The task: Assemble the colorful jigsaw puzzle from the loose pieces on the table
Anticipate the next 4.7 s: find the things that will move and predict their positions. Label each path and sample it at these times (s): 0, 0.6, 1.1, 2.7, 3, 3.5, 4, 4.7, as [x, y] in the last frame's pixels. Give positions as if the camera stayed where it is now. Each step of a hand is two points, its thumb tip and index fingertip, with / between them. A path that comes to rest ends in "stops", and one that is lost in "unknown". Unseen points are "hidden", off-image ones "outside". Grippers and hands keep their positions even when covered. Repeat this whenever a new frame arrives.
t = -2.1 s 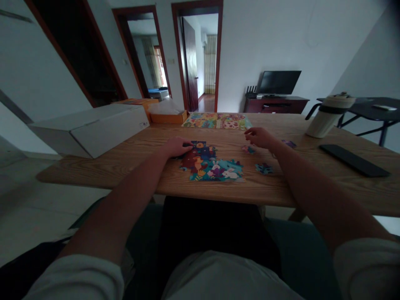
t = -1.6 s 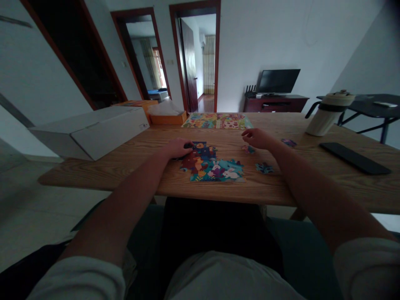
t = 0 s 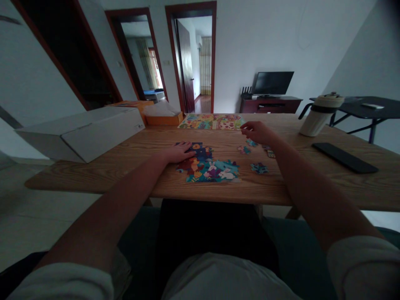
dark teal and purple puzzle piece: hidden hidden hidden [269, 146] [256, 143] [238, 156] [283, 131] hidden
left hand: [195, 153]/[192, 145] [197, 148]/[196, 140] [198, 146]/[196, 140] [200, 147]/[199, 141] [204, 154]/[202, 143] [197, 152]/[194, 142] stops
right hand: [241, 131]/[240, 131] [288, 118]/[284, 118] [246, 155]/[242, 150] [266, 148]/[269, 143] [258, 145]/[256, 140] [240, 156]/[242, 153] [285, 127]/[280, 127] [260, 152]/[263, 151]

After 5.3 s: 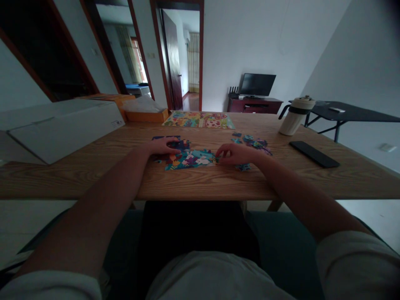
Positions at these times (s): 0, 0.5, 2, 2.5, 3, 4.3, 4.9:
dark blue puzzle piece: hidden hidden [259, 143] [256, 137] [249, 134] hidden hidden
purple and teal puzzle piece: hidden hidden hidden hidden hidden [234, 142] [217, 148]
right hand: [222, 163]/[215, 161] [223, 165]/[215, 163] [259, 146]/[260, 146] [259, 136]/[256, 134] [252, 133]/[251, 130] [234, 146]/[235, 141] [217, 150]/[214, 148]

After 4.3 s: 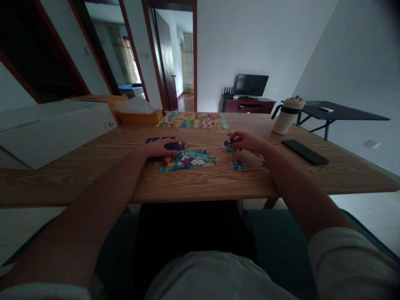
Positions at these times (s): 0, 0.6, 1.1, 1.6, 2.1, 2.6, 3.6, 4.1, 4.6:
purple and teal puzzle piece: [229, 142] [212, 149] [210, 153] stops
right hand: [229, 146]/[230, 142] [212, 151]/[209, 148] [212, 153]/[209, 153] [211, 156]/[204, 152] [245, 128]/[243, 128] [250, 137]/[249, 135] [238, 140]/[240, 135] [243, 137]/[239, 133] [230, 137]/[232, 132]

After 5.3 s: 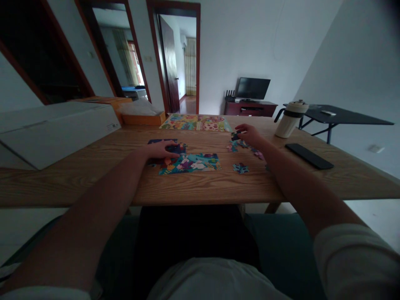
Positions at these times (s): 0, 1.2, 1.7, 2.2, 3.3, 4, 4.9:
purple puzzle piece: hidden [259, 148] [257, 148] [260, 138] [255, 145] hidden hidden
right hand: [236, 137]/[234, 131] [259, 155]/[258, 151] [252, 149]/[260, 151] [258, 139]/[261, 139] [247, 150]/[249, 145] [244, 148]/[243, 143] [246, 150]/[244, 147]

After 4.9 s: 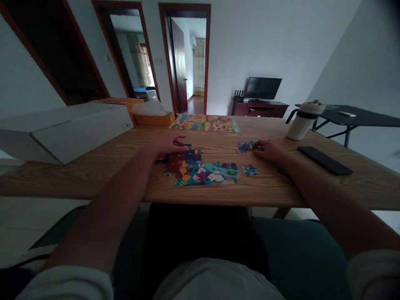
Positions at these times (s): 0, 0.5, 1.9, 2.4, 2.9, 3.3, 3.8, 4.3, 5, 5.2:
blue multicolored puzzle piece: [258, 148] [258, 144] [194, 147] [195, 148] [196, 150] [195, 148] [244, 122] [272, 148] hidden hidden
left hand: [187, 151]/[186, 138] [183, 152]/[182, 142] [190, 152]/[193, 146] [191, 153]/[195, 149] [195, 155]/[196, 148] [195, 155]/[197, 147] [194, 155]/[194, 147] unknown
right hand: [255, 150]/[253, 148] [255, 149]/[254, 141] [202, 150]/[198, 149] [201, 151]/[197, 151] [199, 153]/[198, 152] [200, 149]/[197, 145] [244, 123]/[246, 120] [267, 151]/[270, 152] [268, 152]/[270, 147] [269, 152]/[270, 150]

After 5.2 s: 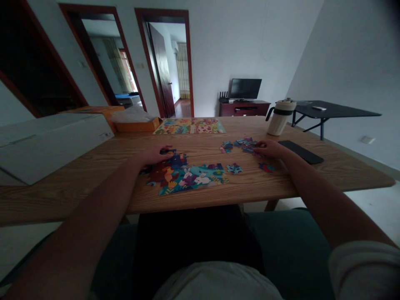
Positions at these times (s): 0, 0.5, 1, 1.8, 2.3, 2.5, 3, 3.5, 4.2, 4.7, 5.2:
turquoise patterned puzzle piece: [228, 146] [228, 146] [228, 146] [229, 145] [201, 141] [183, 153] [184, 153] [185, 149] [181, 149] [182, 150] [242, 137]
right hand: [254, 150]/[254, 148] [255, 150]/[256, 150] [256, 147]/[256, 147] [232, 148]/[230, 142] [201, 139]/[195, 133] [185, 149]/[179, 143] [185, 148]/[184, 148] [185, 147]/[184, 144] [183, 148]/[185, 148] [185, 145]/[189, 148] [244, 134]/[245, 137]

